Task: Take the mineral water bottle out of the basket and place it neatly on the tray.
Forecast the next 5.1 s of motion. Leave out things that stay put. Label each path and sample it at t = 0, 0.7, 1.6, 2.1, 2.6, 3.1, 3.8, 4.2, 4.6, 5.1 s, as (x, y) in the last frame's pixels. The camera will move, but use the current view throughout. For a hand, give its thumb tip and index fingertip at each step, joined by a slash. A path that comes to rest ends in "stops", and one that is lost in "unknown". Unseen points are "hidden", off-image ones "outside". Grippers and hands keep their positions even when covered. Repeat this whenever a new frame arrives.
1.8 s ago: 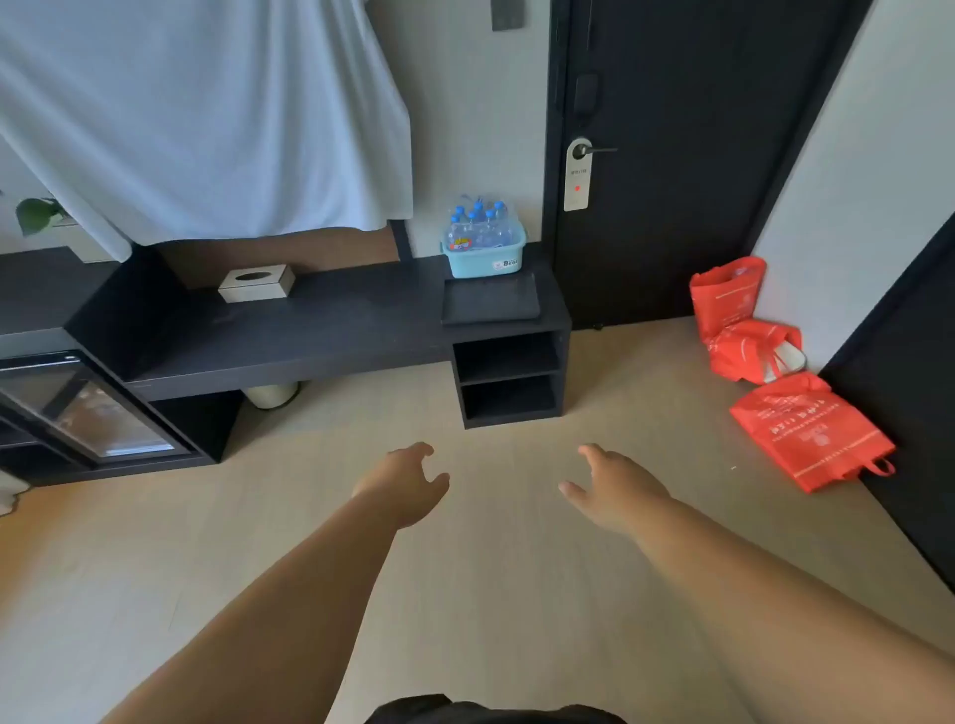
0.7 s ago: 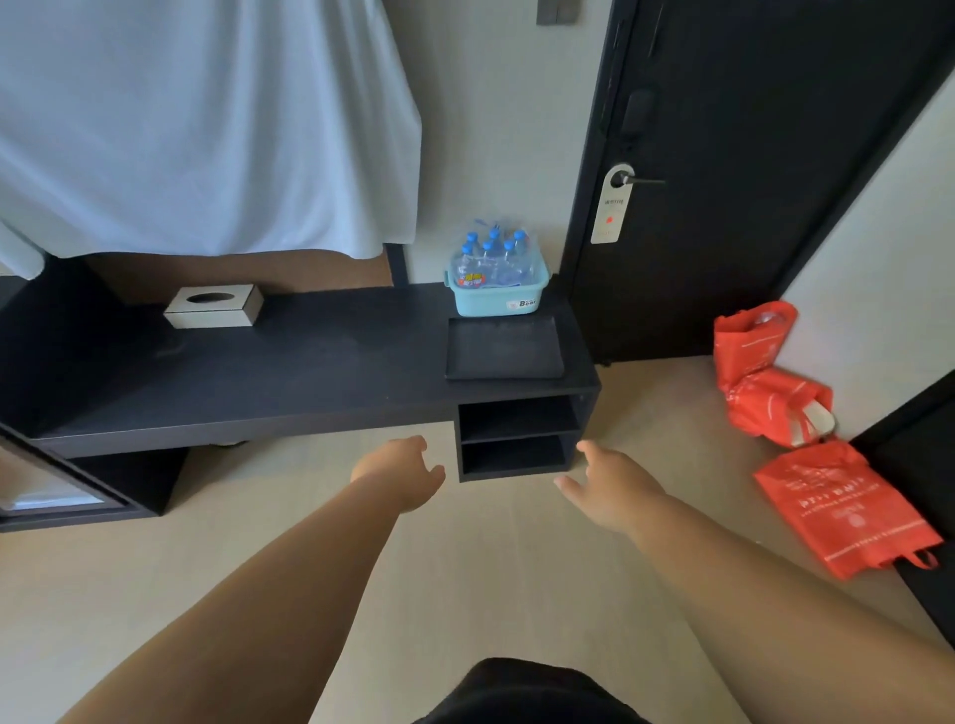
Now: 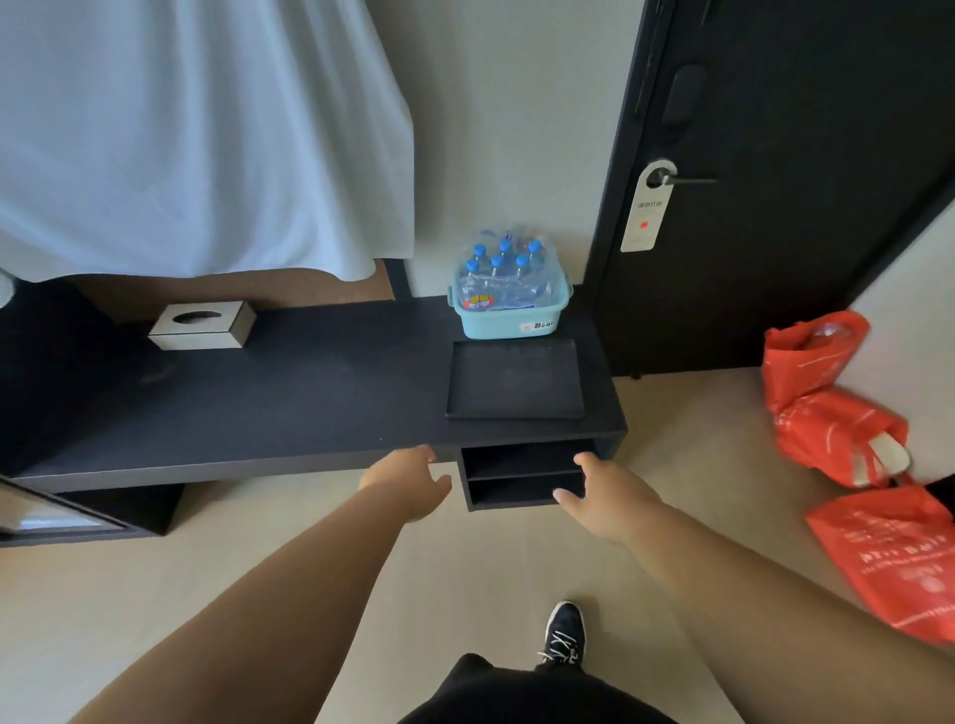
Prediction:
blue-capped water bottle: (473, 291) (473, 291) (473, 291) (473, 291) (473, 291) (475, 290) (471, 258) (467, 221) (466, 248) (466, 335)
blue-capped water bottle: (498, 290) (498, 290) (498, 290) (498, 290) (498, 290) (497, 289) (497, 256) (501, 220) (495, 247) (493, 323)
left hand: (447, 471)/(431, 450) (494, 389)/(474, 381) (465, 295)/(457, 292) (464, 276)/(460, 280) (474, 257)/(465, 259) (476, 269)/(470, 270) (472, 237)/(468, 237) (467, 195)/(465, 195) (469, 223)/(462, 226) (471, 309)/(467, 311)
right hand: (559, 485)/(581, 453) (584, 387)/(598, 369) (525, 294)/(543, 285) (516, 287)/(533, 285) (520, 256)/(529, 251) (495, 264)/(502, 261) (499, 228)/(502, 227) (494, 193)/(498, 189) (488, 218)/(493, 215) (492, 305)/(490, 301)

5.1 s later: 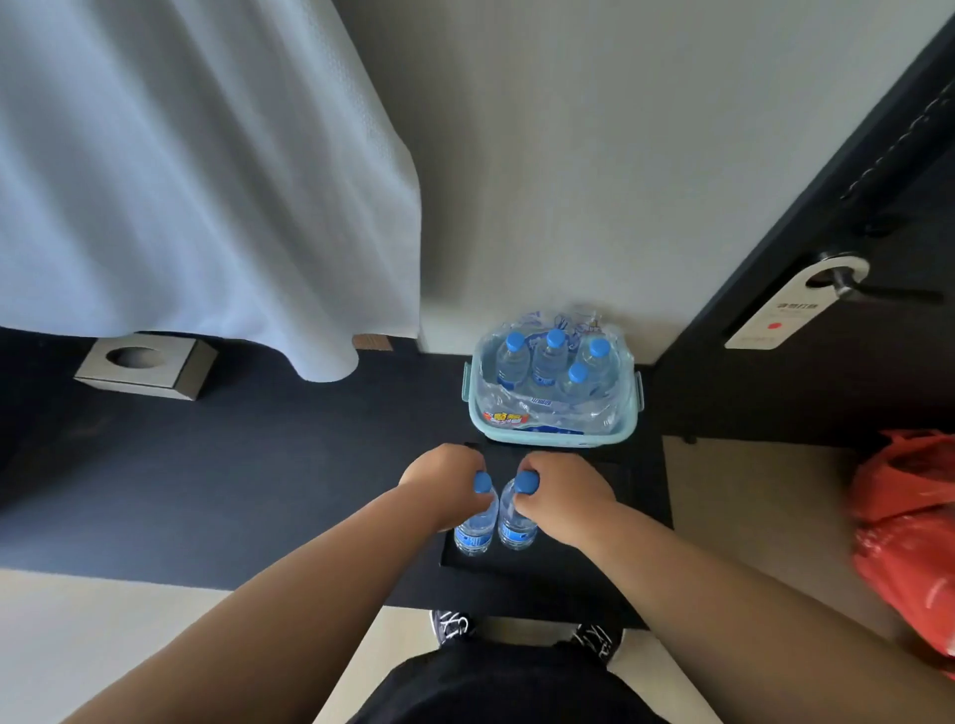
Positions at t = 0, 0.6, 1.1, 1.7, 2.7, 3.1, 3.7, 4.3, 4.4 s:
blue-capped water bottle: (476, 521) (477, 520) (477, 513) (473, 505) (487, 493) stops
blue-capped water bottle: (519, 517) (512, 520) (510, 514) (516, 506) (541, 502) stops
blue-capped water bottle: (513, 364) (513, 364) (513, 364) (513, 364) (513, 364) (524, 358) (534, 363) (582, 390) (584, 405)
blue-capped water bottle: (573, 393) (573, 393) (573, 393) (573, 393) (573, 393) (570, 391) (587, 375) (630, 393) (637, 406)
left hand: (487, 490)/(482, 481) (491, 470)/(475, 472) (486, 455)/(474, 466) (476, 468)/(470, 481) (522, 358)/(513, 340) (526, 350)/(518, 344) (544, 348)/(536, 345) (603, 348)/(582, 344) (603, 365)/(583, 361)
right hand: (521, 496)/(520, 486) (518, 475)/(523, 476) (515, 458)/(521, 473) (526, 489)/(532, 493) (574, 368)/(589, 358) (568, 374)/(580, 365) (584, 349)/(601, 343) (624, 340)/(658, 351) (628, 354)/(660, 366)

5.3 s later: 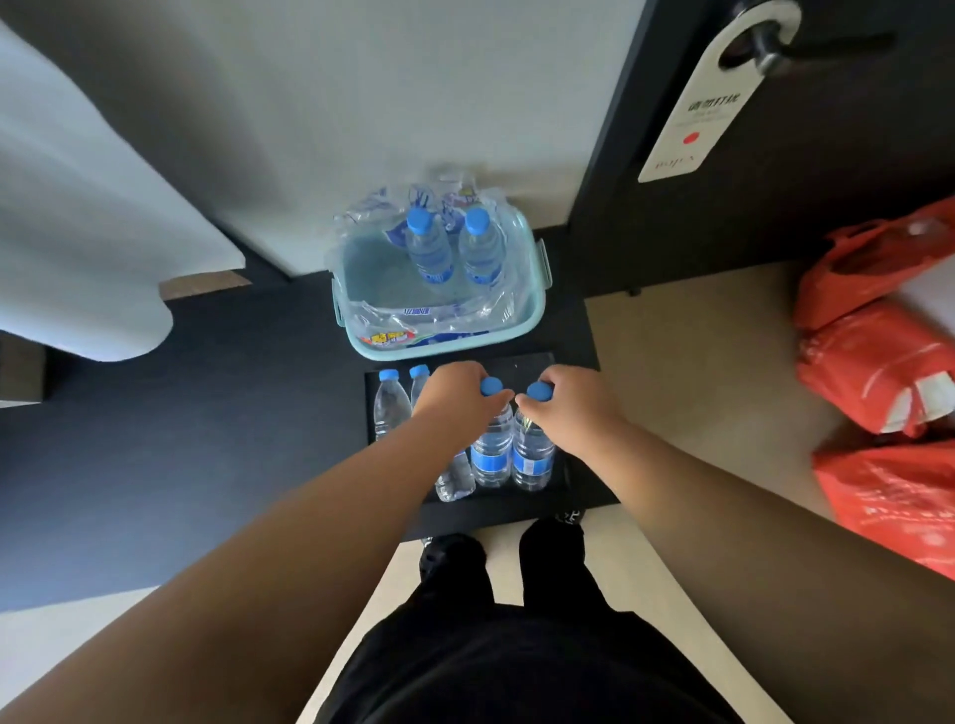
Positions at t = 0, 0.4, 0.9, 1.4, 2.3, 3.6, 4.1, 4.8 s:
blue-capped water bottle: (491, 439) (470, 444) (461, 438) stops
blue-capped water bottle: (533, 442) (511, 441) (499, 434) stops
blue-capped water bottle: (430, 248) (430, 248) (430, 248) (430, 248) (430, 248) (397, 273) (399, 330) (437, 466)
blue-capped water bottle: (480, 248) (480, 248) (480, 248) (480, 248) (480, 248) (466, 255) (462, 312) (535, 451)
left hand: (506, 391)/(485, 394) (482, 375)/(458, 385) (464, 393)/(449, 395) (446, 394)/(428, 393) (404, 233)/(391, 206) (379, 225)/(372, 214) (392, 292)/(376, 282) (435, 413)/(422, 417)
right hand: (521, 396)/(540, 399) (494, 378)/(513, 391) (480, 399)/(507, 394) (491, 388)/(510, 380) (477, 235)/(492, 211) (448, 198)/(466, 193) (440, 277)/(461, 264) (518, 426)/(528, 423)

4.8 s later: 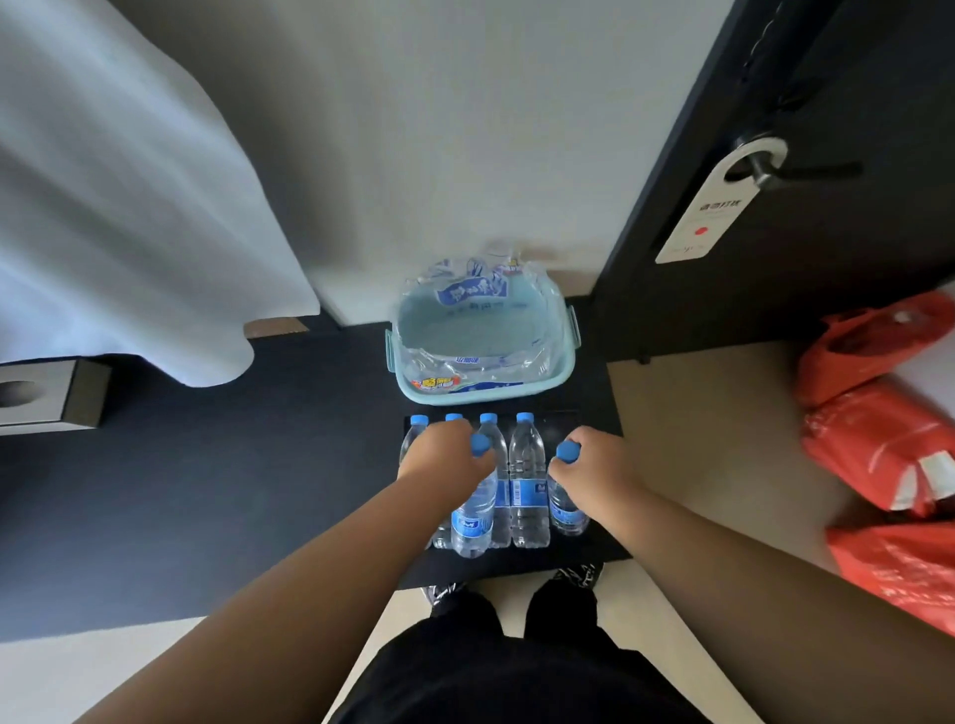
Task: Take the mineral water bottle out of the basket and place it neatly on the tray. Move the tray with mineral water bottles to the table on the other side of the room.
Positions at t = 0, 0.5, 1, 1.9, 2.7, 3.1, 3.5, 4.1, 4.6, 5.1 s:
black rectangular tray: (500, 479) (500, 479) (500, 479) (500, 479) (500, 479) (500, 479) (500, 479) (504, 480) (487, 451) (437, 415)
blue-capped water bottle: (413, 446) (413, 446) (413, 446) (413, 446) (413, 446) (413, 446) (413, 446) (415, 477) (380, 463) (282, 437)
blue-capped water bottle: (449, 485) (449, 485) (449, 485) (449, 485) (449, 485) (449, 485) (449, 485) (450, 485) (427, 463) (357, 427)
blue-capped water bottle: (497, 482) (497, 482) (497, 482) (497, 482) (497, 482) (497, 482) (497, 482) (506, 482) (497, 454) (450, 415)
blue-capped water bottle: (528, 482) (528, 482) (528, 482) (528, 482) (528, 482) (528, 482) (528, 482) (541, 479) (539, 453) (497, 414)
blue-capped water bottle: (475, 502) (473, 482) (475, 487) (475, 487) (475, 487) (475, 487) (475, 487) (479, 493) (465, 463) (408, 421)
blue-capped water bottle: (567, 491) (570, 476) (569, 460) (569, 460) (569, 460) (569, 460) (569, 460) (582, 463) (584, 432) (557, 387)
left hand: (481, 448)/(468, 452) (482, 408)/(463, 420) (468, 476)/(450, 475) (416, 503)/(395, 506) (433, 475)/(404, 498) (444, 462)/(398, 493) (444, 462)/(399, 495) (443, 470)/(397, 501) (418, 447)/(373, 482) (347, 409)/(312, 445)
right hand: (555, 464)/(564, 462) (549, 437)/(563, 442) (565, 484)/(579, 489) (569, 489)/(598, 489) (550, 468)/(580, 478) (546, 447)/(581, 471) (552, 438)/(589, 462) (555, 445)/(602, 453) (555, 414)/(606, 421) (512, 368)/(563, 387)

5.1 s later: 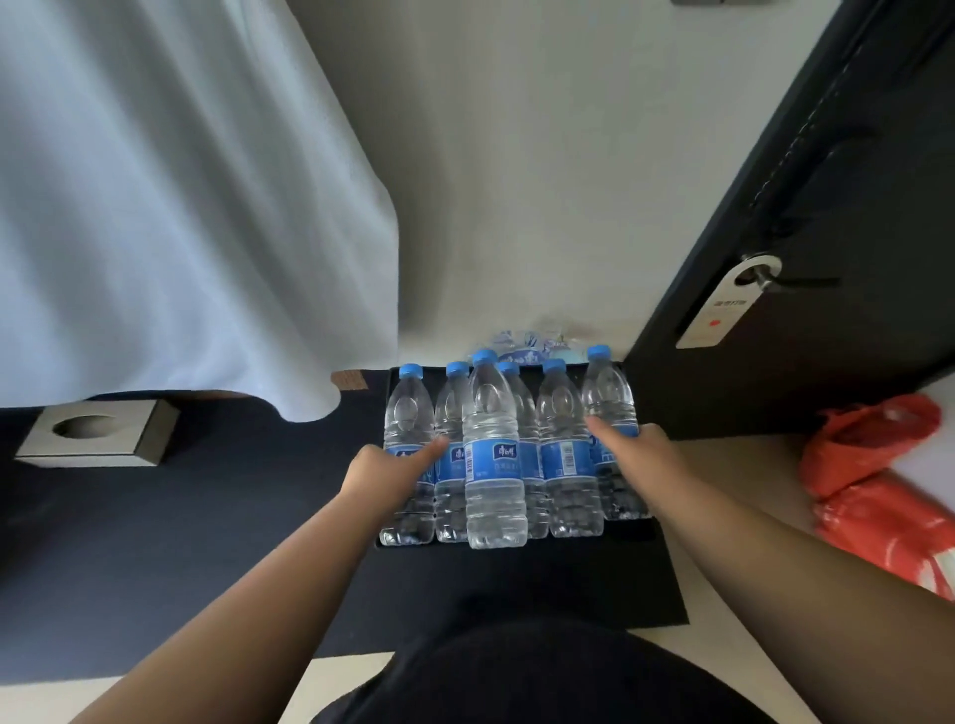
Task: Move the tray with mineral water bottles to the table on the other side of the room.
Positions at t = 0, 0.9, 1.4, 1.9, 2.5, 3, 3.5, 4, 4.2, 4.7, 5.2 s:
black rectangular tray: (512, 452) (396, 587) outside outside outside outside outside outside outside outside outside
blue-capped water bottle: (407, 449) (264, 680) outside outside outside outside outside outside outside outside outside
blue-capped water bottle: (454, 452) (319, 647) outside outside outside outside outside outside outside outside outside
blue-capped water bottle: (525, 451) (401, 585) outside outside outside outside outside outside outside outside outside
blue-capped water bottle: (567, 451) (448, 556) (302, 692) outside outside outside outside outside outside outside outside
blue-capped water bottle: (492, 452) (358, 612) outside outside outside outside outside outside outside outside outside
blue-capped water bottle: (613, 434) (482, 504) (332, 615) outside outside outside outside outside outside outside outside
left hand: (443, 439)/(402, 472) (297, 644)/(286, 704) outside outside outside outside outside outside outside outside outside
right hand: (584, 411)/(614, 438) (460, 504)/(475, 443) (323, 607)/(334, 539) outside outside outside outside outside outside outside outside

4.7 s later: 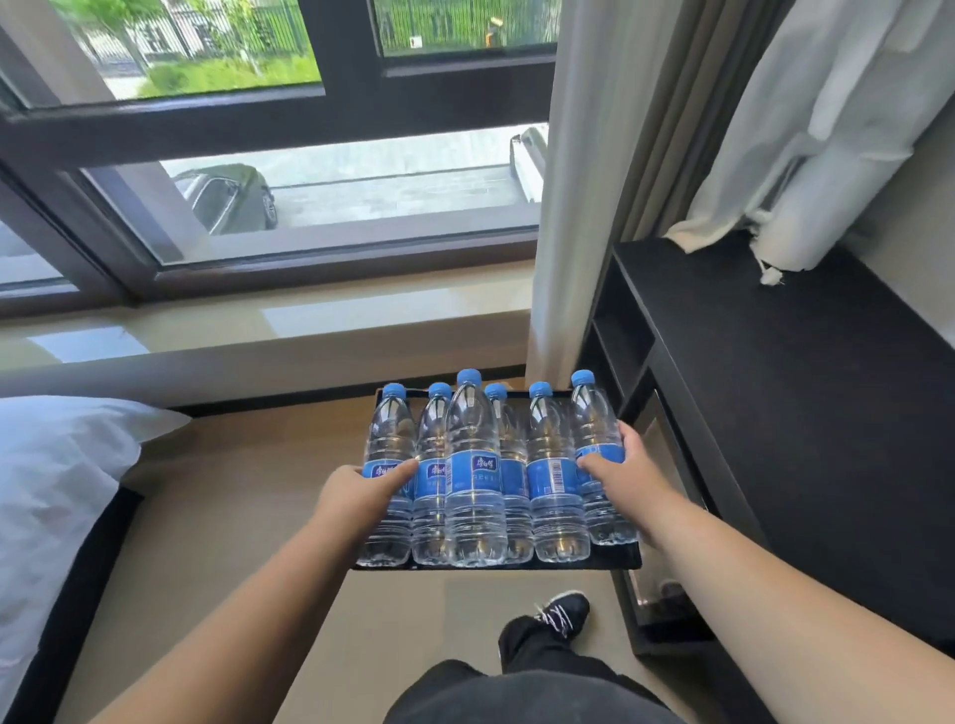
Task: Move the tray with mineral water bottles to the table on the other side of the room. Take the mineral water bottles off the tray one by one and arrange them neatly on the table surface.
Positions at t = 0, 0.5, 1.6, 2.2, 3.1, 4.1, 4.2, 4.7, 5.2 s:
black rectangular tray: (495, 478) (580, 349) (746, 324) (740, 339) (750, 338) stops
blue-capped water bottle: (389, 473) (483, 350) (699, 277) (712, 290) (720, 290) (710, 296) (707, 302) (725, 279) (825, 228)
blue-capped water bottle: (433, 476) (523, 348) (718, 290) (723, 304) (733, 302) stops
blue-capped water bottle: (512, 475) (600, 332) (766, 296) (758, 307) (774, 305) stops
blue-capped water bottle: (554, 473) (641, 319) (792, 298) (778, 310) (800, 304) stops
blue-capped water bottle: (475, 470) (558, 346) (736, 312) (739, 329) (743, 332) (737, 333) (737, 333) (749, 326) (865, 260)
blue-capped water bottle: (598, 458) (694, 270) (845, 252) (819, 268) (852, 247) stops
left hand: (419, 466)/(404, 484) (518, 332)/(498, 352) (721, 278)/(695, 282) (727, 293)/(695, 287) (737, 293)/(720, 284) (783, 287)/(753, 291) (783, 288)/(759, 288) (799, 267)/(775, 259) (893, 212)/(873, 202)
right hand: (580, 458)/(606, 422) (648, 342)/(661, 343) (809, 353)/(821, 382) (793, 384)/(803, 402) (804, 345)/(847, 364) (828, 297)/(814, 313) (823, 294)/(814, 310) (828, 281)/(828, 296) (927, 206)/(936, 233)

